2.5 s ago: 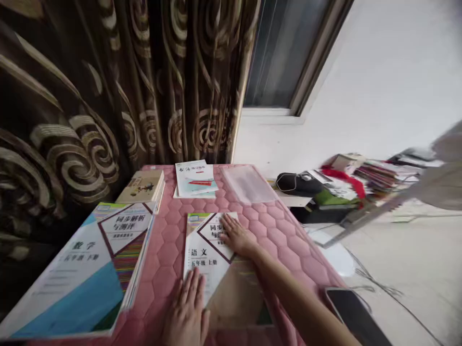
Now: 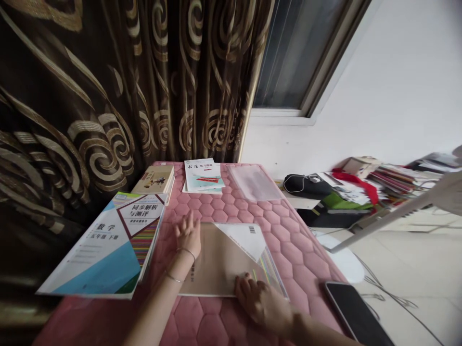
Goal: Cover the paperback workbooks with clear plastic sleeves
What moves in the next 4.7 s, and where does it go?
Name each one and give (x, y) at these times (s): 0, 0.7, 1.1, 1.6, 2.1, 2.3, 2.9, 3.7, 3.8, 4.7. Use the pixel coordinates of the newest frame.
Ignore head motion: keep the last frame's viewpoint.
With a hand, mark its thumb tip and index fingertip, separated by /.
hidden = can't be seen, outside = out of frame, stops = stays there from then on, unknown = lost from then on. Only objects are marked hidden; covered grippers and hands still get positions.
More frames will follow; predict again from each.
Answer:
clear plastic book sleeve: (228, 259) (222, 237) (216, 201) (212, 209) (221, 215) stops
left hand: (195, 234)/(200, 220) (178, 224)/(187, 224) (186, 234)/(191, 226) (186, 235)/(192, 226) (189, 236)/(197, 231) (202, 259)/(210, 248) (199, 298)/(212, 270) (215, 283)/(223, 271) (222, 291)/(228, 277) unknown
right hand: (247, 292)/(235, 281) (264, 245)/(259, 252) (238, 173)/(236, 175) (229, 184)/(225, 180) (252, 296)/(241, 269) (257, 294)/(244, 272) (254, 294)/(244, 274) (249, 244)/(243, 245) (249, 242)/(242, 240) (228, 241)/(219, 229)

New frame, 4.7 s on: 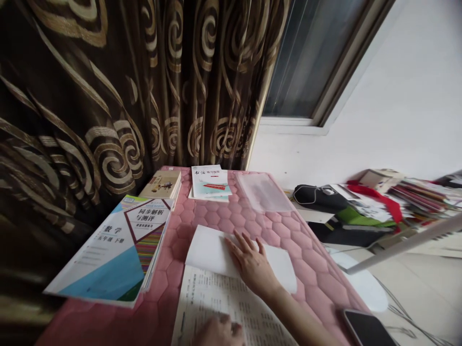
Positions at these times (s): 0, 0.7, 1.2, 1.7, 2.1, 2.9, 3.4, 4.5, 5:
right hand: (235, 253)/(226, 239) (200, 266)/(202, 244) (202, 256)/(207, 238) (202, 257)/(205, 238) (202, 258)/(203, 236) (264, 240)/(265, 240) (272, 240)/(271, 238) (268, 238)/(273, 238) (265, 234)/(266, 237)

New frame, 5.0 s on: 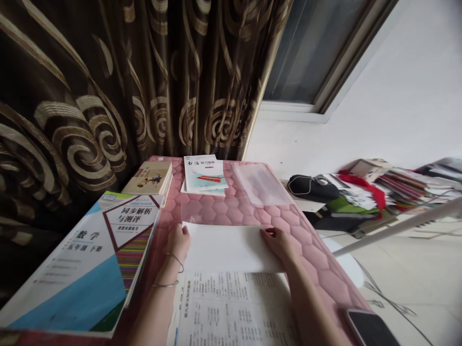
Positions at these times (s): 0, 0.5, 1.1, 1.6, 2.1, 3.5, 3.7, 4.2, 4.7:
clear plastic book sleeve: (224, 218) (224, 214) (225, 224) (231, 226) (229, 222) stops
left hand: (183, 227)/(185, 232) (184, 224)/(186, 229) (184, 229)/(186, 238) (202, 229)/(208, 228) (243, 227)/(245, 229) (253, 227)/(254, 228) (252, 226)/(253, 228) (253, 225)/(255, 224) (256, 224)/(257, 224)
right hand: (263, 231)/(264, 233) (266, 226)/(264, 233) (268, 240)/(272, 246) (270, 237)/(273, 242) (273, 235)/(270, 242) (275, 242)/(270, 250) (275, 242)/(271, 251) (274, 242)/(269, 250) (272, 241)/(267, 248)

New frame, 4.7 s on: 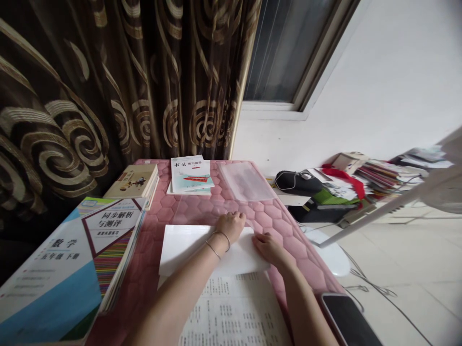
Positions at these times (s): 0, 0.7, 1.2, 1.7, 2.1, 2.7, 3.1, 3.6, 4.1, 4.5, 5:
clear plastic book sleeve: (214, 217) (212, 214) (210, 211) (216, 211) (217, 215) (219, 221) (218, 221) (217, 222) stops
left hand: (239, 220)/(240, 221) (243, 216)/(243, 217) (243, 216)/(244, 218) (215, 214)/(216, 209) (170, 223)/(172, 227) (173, 230)/(173, 235) (172, 231)/(172, 236) (175, 230)/(173, 231) (174, 225)/(172, 232) (172, 229)/(169, 233) (173, 230)/(170, 233)
right hand: (255, 237)/(251, 244) (252, 231)/(250, 241) (253, 227)/(250, 231) (259, 223)/(258, 236) (257, 228)/(258, 240) (258, 237)/(258, 248) (259, 238)/(256, 247) (259, 235)/(262, 241) (179, 260)/(181, 241) stops

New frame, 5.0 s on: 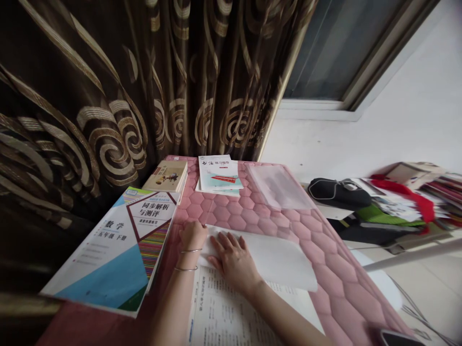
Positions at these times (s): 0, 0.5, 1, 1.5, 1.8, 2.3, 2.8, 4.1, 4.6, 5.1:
brown and white Chinese workbook: (251, 279) (251, 278) (248, 272) stops
clear plastic book sleeve: (250, 228) (250, 228) (247, 222) (246, 218) (246, 216) (248, 210) (246, 221) (245, 223) (251, 206) (248, 220)
right hand: (210, 256)/(211, 239) (208, 253)/(212, 236) (212, 243)/(215, 231) (293, 238)/(295, 240) (288, 239)/(287, 240) (294, 232)/(296, 236) (289, 241)/(294, 246) (287, 240)/(290, 252) (296, 235)/(296, 242) (290, 237)/(293, 246)

